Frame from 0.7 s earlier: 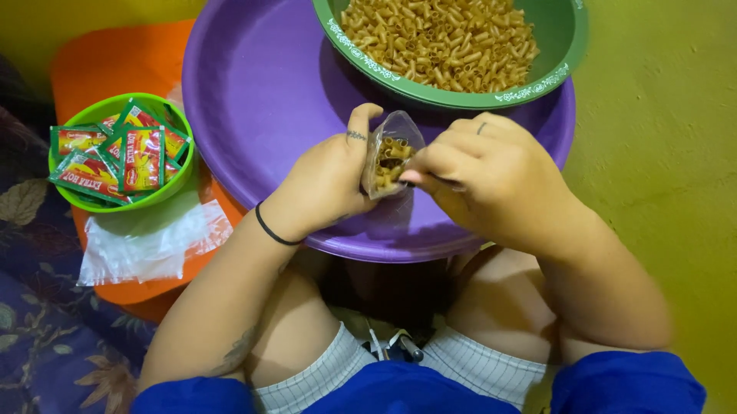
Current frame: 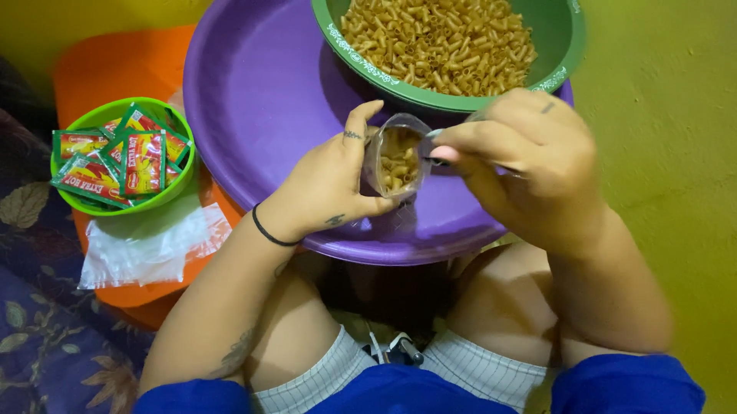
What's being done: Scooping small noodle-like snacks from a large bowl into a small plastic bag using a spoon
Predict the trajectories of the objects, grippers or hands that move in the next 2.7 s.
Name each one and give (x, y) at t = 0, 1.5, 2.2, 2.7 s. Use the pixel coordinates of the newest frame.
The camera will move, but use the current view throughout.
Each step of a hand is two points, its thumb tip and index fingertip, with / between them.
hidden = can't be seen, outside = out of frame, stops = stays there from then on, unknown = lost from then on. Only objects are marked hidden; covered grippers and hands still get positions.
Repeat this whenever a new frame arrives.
metal spoon: (443, 145) (478, 140) (477, 72) (497, 67)
left hand: (400, 204)/(378, 104) (403, 187)/(368, 133) (372, 150)/(366, 118) (398, 217)/(365, 88)
right hand: (439, 143)/(442, 141) (472, 144)/(488, 140) (482, 67)/(479, 60) (518, 36)/(520, 44)

